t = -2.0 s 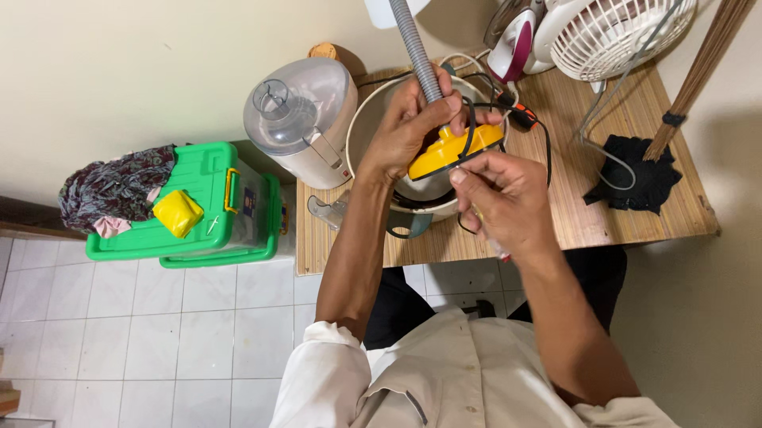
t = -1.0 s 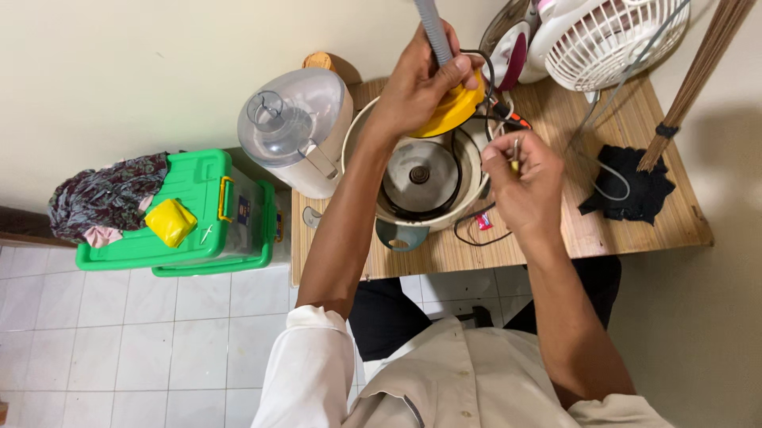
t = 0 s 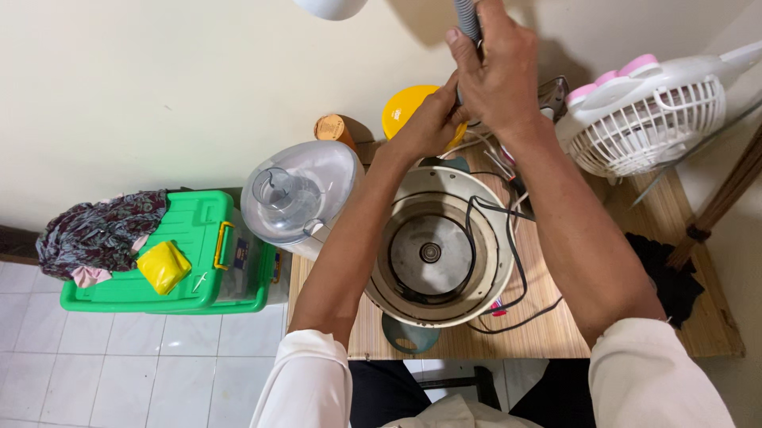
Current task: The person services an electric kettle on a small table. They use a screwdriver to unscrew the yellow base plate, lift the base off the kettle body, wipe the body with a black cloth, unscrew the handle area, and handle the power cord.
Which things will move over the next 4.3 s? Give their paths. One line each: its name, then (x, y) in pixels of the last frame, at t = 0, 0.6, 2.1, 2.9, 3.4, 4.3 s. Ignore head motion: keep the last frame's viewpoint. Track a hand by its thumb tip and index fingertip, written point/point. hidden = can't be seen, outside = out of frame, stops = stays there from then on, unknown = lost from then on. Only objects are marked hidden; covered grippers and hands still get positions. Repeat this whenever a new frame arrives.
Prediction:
yellow and white gooseneck desk lamp: (417, 109) (438, 151) (421, 144) stops
small clear yellow tester screwdriver: hidden hidden (526, 269) (532, 264) (496, 329) hidden
black power cord: (512, 244) (512, 244) (512, 244) (512, 244) (512, 244) (564, 205)
left hand: (473, 110)/(473, 61) (457, 138)/(459, 120) (404, 302)/(353, 276) (397, 316)/(377, 294) (380, 326)/(388, 318) (395, 335)/(388, 328)
right hand: (451, 30)/(467, 7) (431, 93)/(449, 89) (489, 259)/(515, 243) (502, 255)/(515, 253) (482, 317)/(488, 311) (649, 312)/(663, 302)

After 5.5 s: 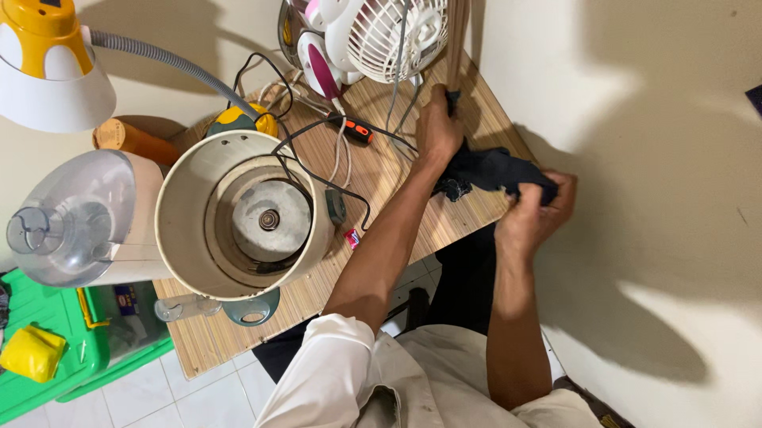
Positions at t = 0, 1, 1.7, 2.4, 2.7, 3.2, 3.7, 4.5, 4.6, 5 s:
cream kettle body with teal handles: (244, 216) (244, 216) (244, 216) (251, 218) (251, 218) (251, 219) (251, 216) (261, 211) (260, 212) (260, 204)
black cloth: (494, 174) (397, 263) (328, 245) (268, 317) (245, 332) (254, 333) (238, 334) (326, 261) (331, 248) (331, 266)
left hand: (457, 108)/(448, 93) (401, 296)/(368, 256) (266, 330)/(222, 301) (285, 301)/(250, 278) (280, 297)/(253, 283) (281, 294)/(254, 285) (279, 299)/(255, 282) (285, 303)/(261, 284) (285, 302)/(260, 284) (284, 289)/(261, 274)
right hand: (525, 182)/(537, 181) (427, 235)/(427, 220) (345, 223)/(367, 193) (325, 315)/(283, 317) (306, 323)/(261, 324) (314, 323)/(266, 320) (295, 317)/(253, 315) (344, 239)/(350, 223) (347, 232)/(358, 217) (338, 249)/(351, 237)

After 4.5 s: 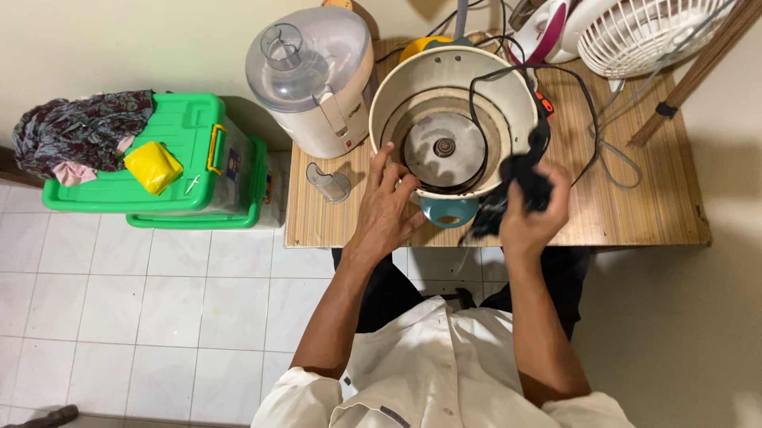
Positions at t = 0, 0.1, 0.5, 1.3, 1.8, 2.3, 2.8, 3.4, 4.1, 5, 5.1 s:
cream kettle body with teal handles: (452, 126) (452, 126) (454, 120) (488, 132) (487, 142) (473, 151) (479, 135) (476, 131) (478, 149) (492, 132) (484, 133)
black cloth: (517, 188) (521, 180) (507, 196) (565, 139) (577, 173) (563, 156) (515, 144) (495, 131) (504, 106) (472, 171) (509, 149)
left hand: (421, 218)/(419, 188) (422, 217)/(419, 188) (428, 205)/(426, 180) (514, 153)/(477, 121) (512, 196)/(479, 169) (510, 189)/(469, 161) (489, 93)/(486, 78) (474, 75)/(477, 72) (467, 90)/(466, 87) (471, 82)/(466, 81) (467, 84)/(464, 81)
right hand: (512, 185)/(532, 172) (514, 182)/(537, 172) (495, 194)/(516, 188) (558, 137)/(584, 121) (561, 176)/(590, 162) (550, 168)/(579, 145) (513, 147)/(531, 124) (496, 122)/(515, 102) (490, 107)/(506, 70) (487, 156)/(523, 126) (539, 115)/(542, 111)

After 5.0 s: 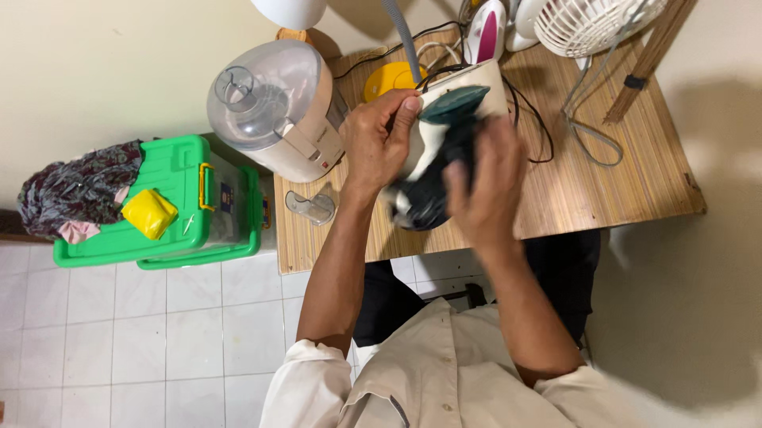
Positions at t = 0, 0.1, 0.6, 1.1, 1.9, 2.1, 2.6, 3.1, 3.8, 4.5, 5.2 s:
cream kettle body with teal handles: (450, 140) (443, 142) (445, 138) (448, 140) (436, 153) (443, 152) (443, 150) (453, 137) (455, 134) (462, 133) (471, 137)
black cloth: (438, 181) (477, 149) (462, 164) (450, 165) (527, 159) (550, 92) (527, 109) (489, 168) (456, 177) (454, 158) (469, 185)
left hand: (417, 97)/(414, 95) (415, 99)/(414, 95) (418, 98)/(415, 94) (417, 97)/(421, 110) (447, 152)/(440, 119) (444, 173)/(438, 117) (442, 173)/(424, 102) (438, 148)/(442, 100) (429, 112)/(435, 94) (428, 111)/(438, 91) (438, 108)/(448, 89)
right hand: (450, 164)/(480, 129) (498, 113)/(504, 106) (476, 129)/(509, 90) (428, 196)/(415, 170) (533, 135)/(530, 115) (536, 87)/(540, 69) (519, 114)/(508, 97) (443, 234)/(427, 201) (443, 202)/(457, 197) (402, 198)/(405, 175) (421, 212)/(432, 196)

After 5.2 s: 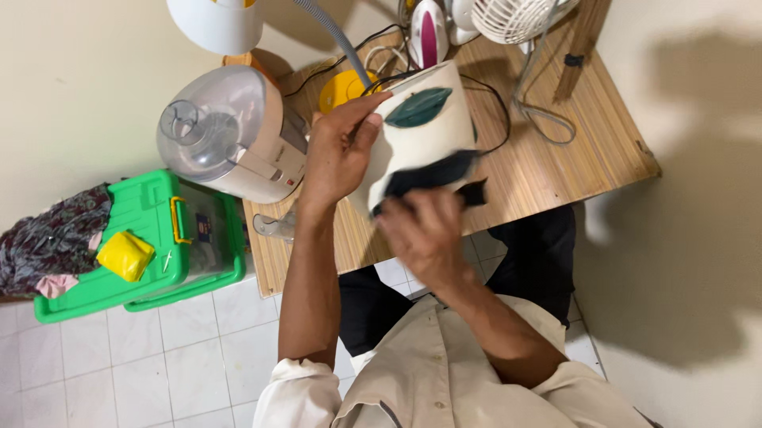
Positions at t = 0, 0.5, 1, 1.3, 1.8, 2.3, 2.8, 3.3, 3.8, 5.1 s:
cream kettle body with teal handles: (417, 138) (411, 142) (401, 145) (396, 147) (407, 144) (397, 150) (394, 140) (389, 144) (388, 150) (379, 148)
black cloth: (429, 183) (603, 116) (563, 125) stops
black and orange screwdriver: hidden hidden hidden hidden hidden (452, 104) (460, 108) (507, 148) (466, 176) (451, 229)
left hand: (379, 114)/(386, 95) (378, 112)/(385, 91) (385, 110)/(388, 85) (375, 106)/(380, 90) (365, 109)/(370, 101) (331, 149)/(331, 146) (331, 141)/(331, 142) (318, 133)/(321, 133) (330, 139)/(332, 142) (367, 161)/(366, 159)
right hand: (381, 218)/(389, 201) (622, 86)/(626, 92) (469, 200)/(463, 203) (427, 208)/(435, 209) (459, 189)/(464, 171) (474, 176)/(483, 171) (459, 112)/(458, 106) (523, 146)/(516, 144) (499, 188)/(507, 172) (467, 249)/(489, 232)

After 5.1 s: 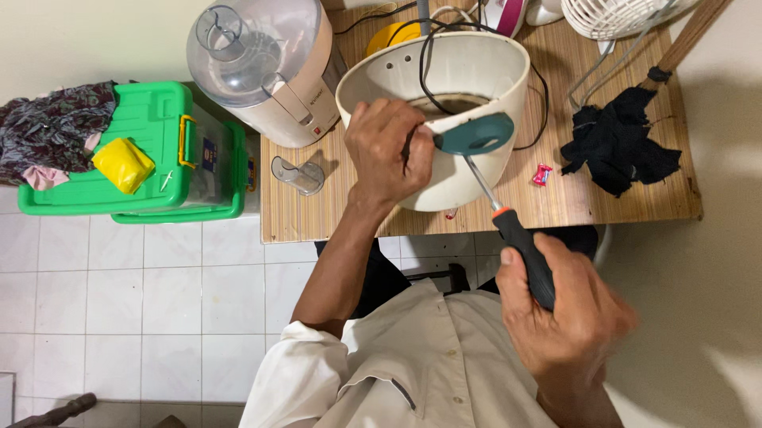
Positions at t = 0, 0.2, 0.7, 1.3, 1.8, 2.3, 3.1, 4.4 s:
cream kettle body with teal handles: (438, 119) (441, 119) (442, 114) (439, 120) (433, 134) (433, 137) (434, 131) (422, 95)
black and orange screwdriver: (510, 228) (519, 206) (531, 138) (516, 198) (514, 264) (498, 270) (505, 265) (464, 59)
left hand: (421, 130)/(421, 127) (430, 128)/(432, 109) (462, 101)/(479, 59) (453, 128)/(471, 83) (446, 188)/(482, 144) (432, 200)/(468, 157) (437, 199)/(469, 156) (423, 78)/(448, 31)
right hand: (512, 251)/(542, 239) (519, 217)/(550, 211) (523, 151)/(564, 129) (507, 206)/(551, 213) (516, 290)/(536, 263) (516, 292)/(509, 271) (512, 289)/(514, 269) (459, 87)/(501, 47)

